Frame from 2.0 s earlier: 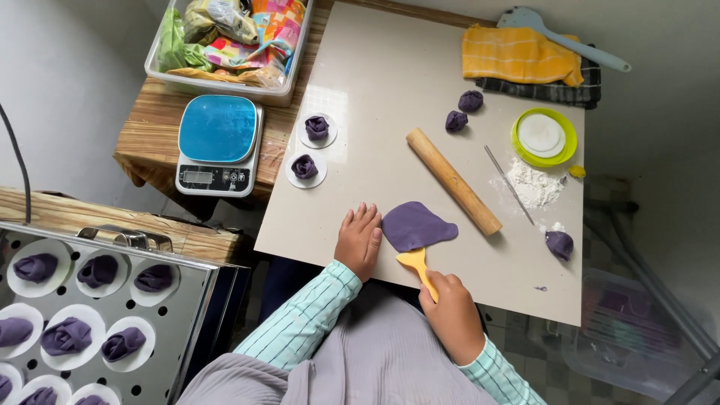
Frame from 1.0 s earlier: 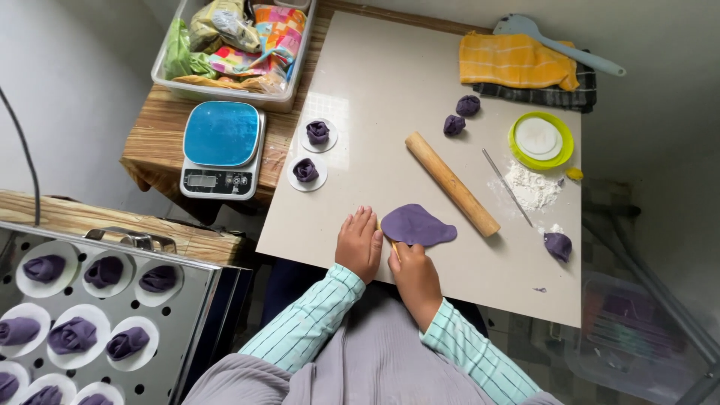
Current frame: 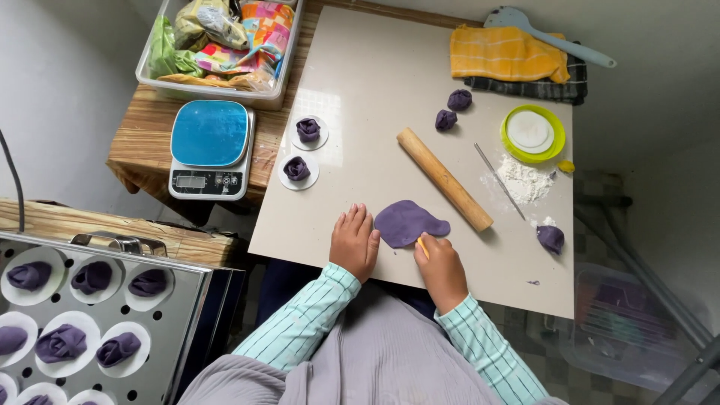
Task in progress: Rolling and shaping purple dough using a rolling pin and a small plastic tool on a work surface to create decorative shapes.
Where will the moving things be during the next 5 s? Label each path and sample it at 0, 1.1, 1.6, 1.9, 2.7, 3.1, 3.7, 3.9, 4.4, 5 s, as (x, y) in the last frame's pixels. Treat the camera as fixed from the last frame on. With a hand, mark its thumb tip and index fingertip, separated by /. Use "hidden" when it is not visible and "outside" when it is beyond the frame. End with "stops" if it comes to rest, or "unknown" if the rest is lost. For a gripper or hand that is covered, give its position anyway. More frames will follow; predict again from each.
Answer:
yellow plastic scraper: (422, 245) (431, 252) (427, 254) (417, 245) (431, 249) (447, 256) (467, 237) (456, 223) (435, 206) (415, 202)
left hand: (375, 232)/(371, 214) (400, 245)/(397, 215) (397, 242)/(392, 213) (395, 237)/(385, 209) (391, 236)/(385, 210) (389, 235)/(383, 208) (392, 236)/(384, 210) (391, 236)/(384, 211) (398, 250)/(400, 224) (397, 247)/(397, 221)
right hand: (419, 247)/(420, 243) (434, 269)/(436, 257) (432, 273)/(433, 263) (418, 254)/(419, 246) (434, 260)/(437, 253) (454, 277)/(457, 262) (478, 258)/(475, 238) (473, 240)/(463, 227) (449, 214)/(442, 208) (425, 201)/(419, 201)

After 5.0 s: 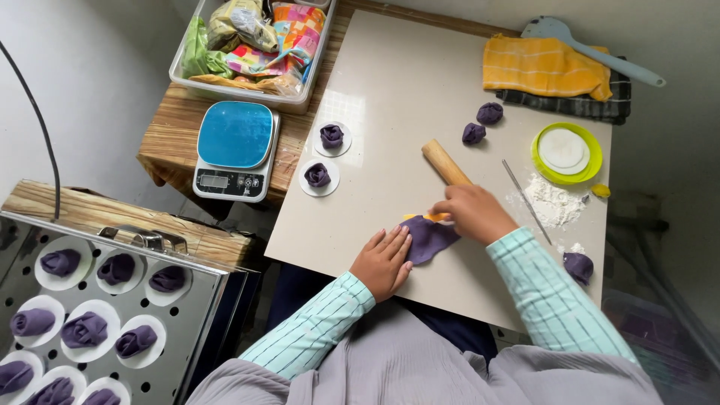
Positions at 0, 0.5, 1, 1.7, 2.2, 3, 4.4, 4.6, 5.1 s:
yellow plastic scraper: (433, 217) (443, 218) (474, 234) (509, 285) (518, 288) stops
left hand: (411, 264)/(413, 237) (410, 262)/(410, 236) (436, 269)/(440, 237) (429, 308)/(432, 263) (429, 295)/(427, 258) (399, 247)/(394, 220) (401, 251)/(393, 223) stops
right hand: (444, 218)/(438, 218) (443, 223)/(435, 221) (490, 246)/(483, 237) (524, 306)/(522, 284) (570, 283)/(589, 272) (571, 277)/(587, 273) (584, 284)/(587, 275) (591, 285)/(591, 275) (583, 281)/(587, 279)

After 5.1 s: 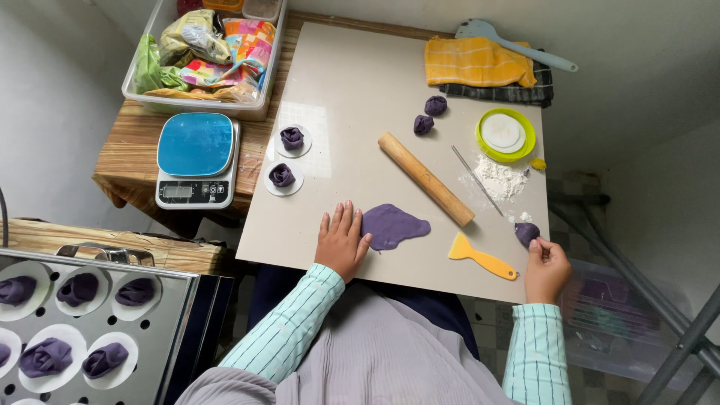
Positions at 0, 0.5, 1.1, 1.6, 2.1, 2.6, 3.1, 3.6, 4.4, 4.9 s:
tiny purple dough ball: hidden hidden (546, 254) (542, 251) hidden hidden hidden (390, 220) stops
left hand: (371, 235)/(360, 211) (371, 235)/(361, 212) (370, 235)/(360, 212) (371, 234)/(361, 211) (370, 235)/(360, 211) (371, 233)/(361, 209) (371, 233)/(361, 209) (372, 235)/(363, 209) (387, 246)/(386, 219) (388, 250)/(393, 223)
right hand: (536, 242)/(539, 241) (537, 259)/(536, 243) (550, 248)/(549, 252) (555, 253)/(544, 253) (502, 249)/(489, 239) (415, 220)/(401, 210) (392, 223)/(385, 222) (407, 218)/(395, 206) (417, 230)/(398, 212) (415, 230)/(396, 215)

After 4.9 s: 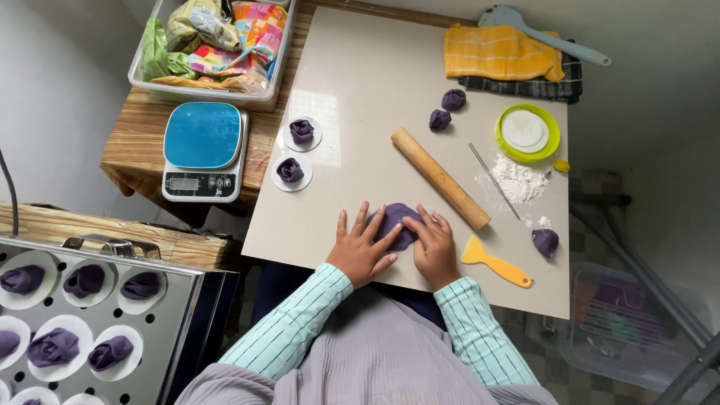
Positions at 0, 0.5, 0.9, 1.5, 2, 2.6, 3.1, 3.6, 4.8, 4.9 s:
yellow plastic scraper: (494, 262) (494, 262) (490, 262) (489, 243) (427, 218) (424, 220) (449, 220) (470, 227) (411, 203) (410, 203)
left hand: (397, 257)/(403, 227) (386, 242)/(376, 211) (383, 242)/(375, 211) (390, 244)/(365, 209) (394, 250)/(364, 206) (394, 250)/(364, 207) (393, 249)/(363, 208) (386, 242)/(363, 208) unknown
right hand: (425, 236)/(405, 220) (476, 217)/(477, 210) (500, 276)/(519, 260) (493, 243)/(499, 245) (426, 210)/(428, 217) (424, 216)/(423, 224) (451, 215)/(453, 220) (470, 222)/(474, 225) (422, 191)/(417, 194) (419, 192)/(414, 195)

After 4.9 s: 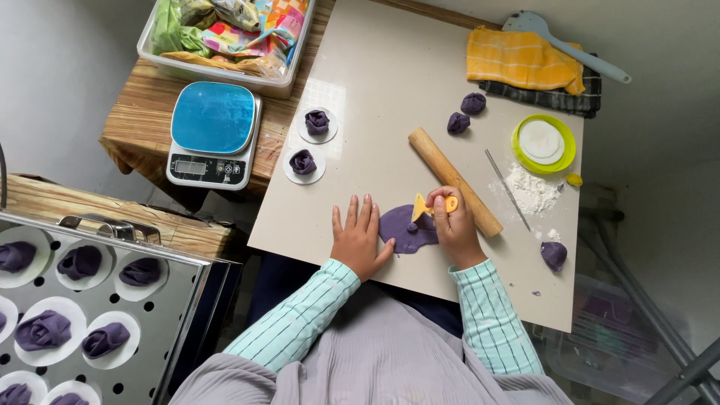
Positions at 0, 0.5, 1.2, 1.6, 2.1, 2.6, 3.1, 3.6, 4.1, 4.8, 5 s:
yellow plastic scraper: (431, 207) (423, 193) (452, 249) (431, 247) (423, 241) (436, 266) (397, 231) (387, 228) (366, 233) (534, 276) (524, 269)
left hand: (393, 241)/(377, 206) (394, 241)/(378, 207) (382, 235)/(377, 207) (382, 234)/(376, 207) (373, 233)/(371, 206) (356, 224)/(355, 198) (355, 224)/(355, 197) (355, 225)/(354, 197) (342, 225)/(341, 196) (368, 231)/(367, 210) (381, 246)/(386, 222)
right hand: (440, 196)/(434, 198) (426, 192)/(423, 192) (468, 233)/(451, 238) (443, 230)/(430, 237) (426, 223)/(423, 233) (448, 239)/(435, 251) (410, 220)/(405, 223) (398, 218)/(397, 224) (367, 223)/(367, 229) (521, 274)/(532, 278) (503, 276)/(511, 273)

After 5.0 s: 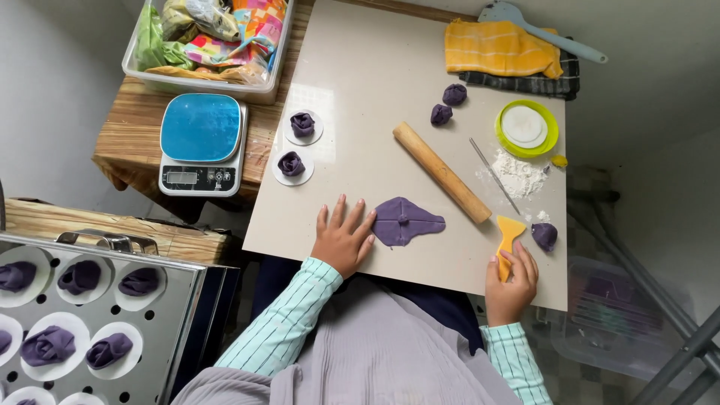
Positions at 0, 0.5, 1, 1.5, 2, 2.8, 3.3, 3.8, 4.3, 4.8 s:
thin metal knife: (495, 177) (495, 177) (495, 177) (498, 176) (513, 170) (455, 176) (438, 188) (538, 172) (535, 173) (568, 183)
right hand: (494, 258)/(501, 254) (462, 209)/(475, 195) (505, 198)/(513, 188) (510, 194)/(512, 200) (524, 200)/(515, 200) (470, 196)/(466, 195) (462, 201)/(456, 202) (535, 193)/(537, 185) (531, 184)/(536, 180) (560, 178)/(541, 193)

